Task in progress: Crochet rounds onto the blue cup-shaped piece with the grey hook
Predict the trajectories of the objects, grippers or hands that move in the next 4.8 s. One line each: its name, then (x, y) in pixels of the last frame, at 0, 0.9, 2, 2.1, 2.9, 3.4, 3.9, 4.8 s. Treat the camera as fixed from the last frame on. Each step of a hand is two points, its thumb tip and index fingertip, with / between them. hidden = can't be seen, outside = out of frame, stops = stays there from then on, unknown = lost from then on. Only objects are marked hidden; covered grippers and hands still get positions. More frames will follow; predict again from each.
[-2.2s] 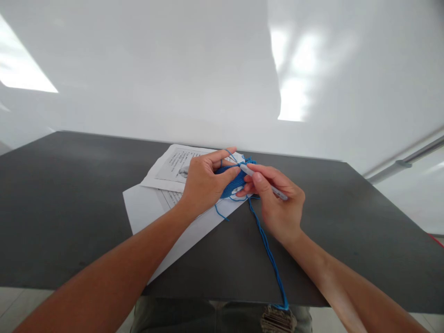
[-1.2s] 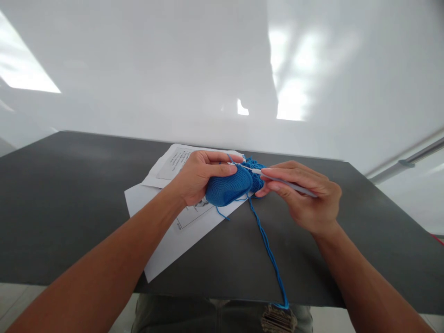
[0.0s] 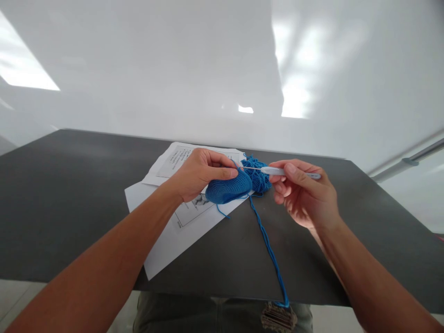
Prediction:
blue cup-shaped crochet piece: (229, 186) (240, 179) (237, 179) (237, 179) (233, 173) (235, 175) (237, 175) (234, 180)
grey crochet hook: (281, 172) (272, 170) (277, 172) (281, 173) (285, 177) (265, 182) (271, 179) (265, 181)
left hand: (244, 178)/(238, 172) (251, 179)/(252, 168) (248, 174)/(246, 160) (248, 175)/(246, 159) (243, 169)/(242, 153) (246, 172)/(247, 154) (248, 174)/(246, 142) (251, 164)/(244, 148)
right hand: (284, 166)/(273, 166) (271, 163)/(261, 162) (272, 173)/(269, 163) (274, 173)/(271, 164) (273, 175)/(271, 168) (254, 178)/(250, 169) (262, 172)/(257, 168) (255, 180)/(250, 170)

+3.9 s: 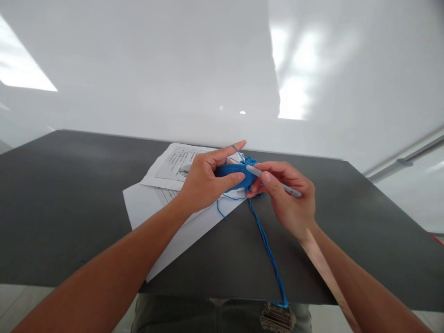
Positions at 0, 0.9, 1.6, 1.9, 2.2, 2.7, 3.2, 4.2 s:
blue cup-shaped crochet piece: (236, 176) (233, 181) (230, 182) (226, 179) (222, 175) (224, 174) (232, 179) (226, 186)
grey crochet hook: (269, 179) (263, 182) (263, 185) (264, 184) (265, 184) (276, 172) (262, 178) (281, 177)
left hand: (247, 175)/(245, 143) (250, 165)/(242, 149) (246, 164)/(241, 148) (239, 162)/(235, 145) (236, 164)/(233, 148) (237, 165)/(235, 153) (244, 167)/(236, 146) (243, 170)/(242, 162)
right hand: (260, 173)/(255, 168) (254, 181)/(248, 171) (252, 188)/(246, 174) (257, 188)/(247, 175) (259, 188)/(246, 180) (272, 168)/(266, 166) (253, 173)/(250, 165) (268, 181)/(268, 172)

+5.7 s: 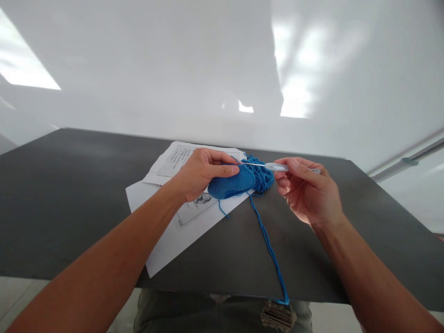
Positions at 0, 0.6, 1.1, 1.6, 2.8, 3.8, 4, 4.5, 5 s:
grey crochet hook: (281, 167) (272, 169) (269, 170) (279, 174) (279, 176) (267, 177) (269, 178) (271, 176) (261, 180)
left hand: (246, 172)/(240, 167) (254, 174)/(248, 171) (255, 179)/(249, 168) (251, 178)/(247, 163) (245, 176)/(247, 159) (246, 174)/(248, 148) (245, 173)/(247, 147) (248, 176)/(244, 141) (244, 164)/(235, 142)
right hand: (286, 161)/(277, 163) (269, 164)/(266, 159) (264, 167)/(262, 162) (273, 171)/(270, 167) (269, 174)/(268, 170) (257, 171)/(250, 167) (261, 170)/(251, 167) (265, 167)/(254, 169) (252, 178)/(245, 169)

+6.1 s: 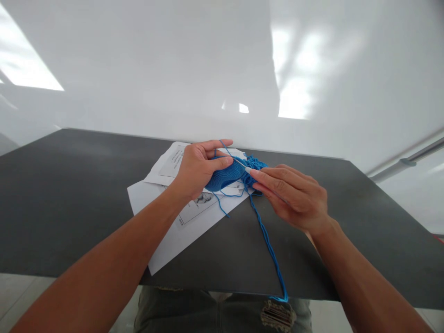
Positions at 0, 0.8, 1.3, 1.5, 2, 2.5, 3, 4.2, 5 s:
blue cup-shaped crochet piece: (225, 174) (234, 175) (231, 177) (232, 177) (230, 181) (228, 186) (227, 189) (230, 186) (237, 186)
grey crochet hook: (266, 183) (268, 173) (257, 185) (259, 181) (280, 174) (282, 177) (279, 181) (278, 172) (274, 176)
left hand: (241, 161)/(234, 143) (244, 167)/(241, 148) (247, 160)/(240, 142) (246, 158)/(242, 144) (245, 168)/(244, 157) (243, 175)/(245, 163) (241, 180)/(248, 164) (246, 176)/(250, 163) (246, 183)/(252, 157)
right hand: (256, 187)/(242, 177) (264, 163)/(255, 163) (248, 185)/(237, 168) (249, 185)/(244, 164) (268, 178)/(266, 167) (271, 183)/(268, 173) (267, 188)/(265, 177) (281, 162)/(268, 170) (268, 172)/(262, 171)

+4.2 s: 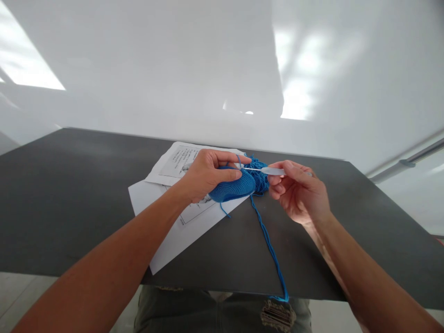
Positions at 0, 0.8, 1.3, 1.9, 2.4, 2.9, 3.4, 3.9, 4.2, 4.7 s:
blue cup-shaped crochet piece: (232, 186) (238, 186) (237, 187) (235, 186) (236, 179) (237, 179) (238, 176) (239, 177) (235, 179) (233, 182)
grey crochet hook: (279, 172) (275, 177) (281, 178) (286, 180) (284, 180) (263, 182) (272, 178) (271, 177) (261, 178) (261, 184)
left hand: (247, 176)/(251, 163) (247, 183)/(254, 157) (248, 184)/(254, 159) (246, 184)/(254, 161) (242, 177)/(248, 155) (243, 174)/(245, 154) (248, 171)/(248, 148) (249, 166)/(244, 145) (250, 162)/(242, 145) (248, 160)/(243, 146)
right hand: (282, 163)/(269, 170) (270, 172)/(263, 171) (277, 174)/(271, 173) (279, 178)/(276, 174) (272, 178)/(269, 174) (254, 181)/(250, 176) (263, 173)/(257, 169) (264, 171)/(256, 169) (255, 179)/(249, 168) (252, 185)/(247, 170)

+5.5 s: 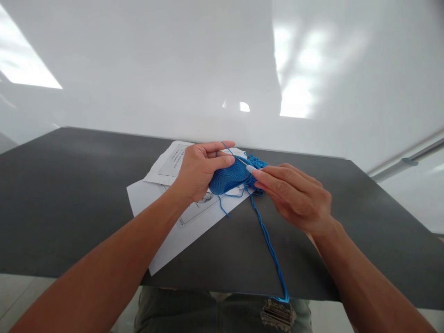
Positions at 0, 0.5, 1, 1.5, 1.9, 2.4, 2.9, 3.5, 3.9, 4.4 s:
blue cup-shaped crochet piece: (228, 176) (226, 175) (235, 177) (233, 172) (236, 171) (237, 172) (245, 167) (271, 155) (275, 153) (299, 144)
grey crochet hook: (265, 182) (276, 179) (268, 171) (263, 175) (268, 173) (269, 173) (282, 166) (312, 154) (317, 151) (343, 144)
left hand: (240, 162)/(237, 145) (236, 165)/(238, 152) (245, 167)/(244, 148) (238, 164)/(240, 141) (237, 164)/(239, 139) (239, 166)/(243, 139) (230, 160)/(241, 141) (222, 153)/(224, 134) (223, 160)/(228, 144) (248, 173)/(245, 172)
right hand: (260, 185)/(245, 177) (266, 183)/(259, 175) (267, 163)/(258, 165) (258, 167)/(250, 167) (265, 163)/(258, 174) (266, 162)/(260, 175) (281, 156)/(273, 167) (319, 143)/(307, 160) (328, 141)/(310, 151) (359, 137)/(343, 143)

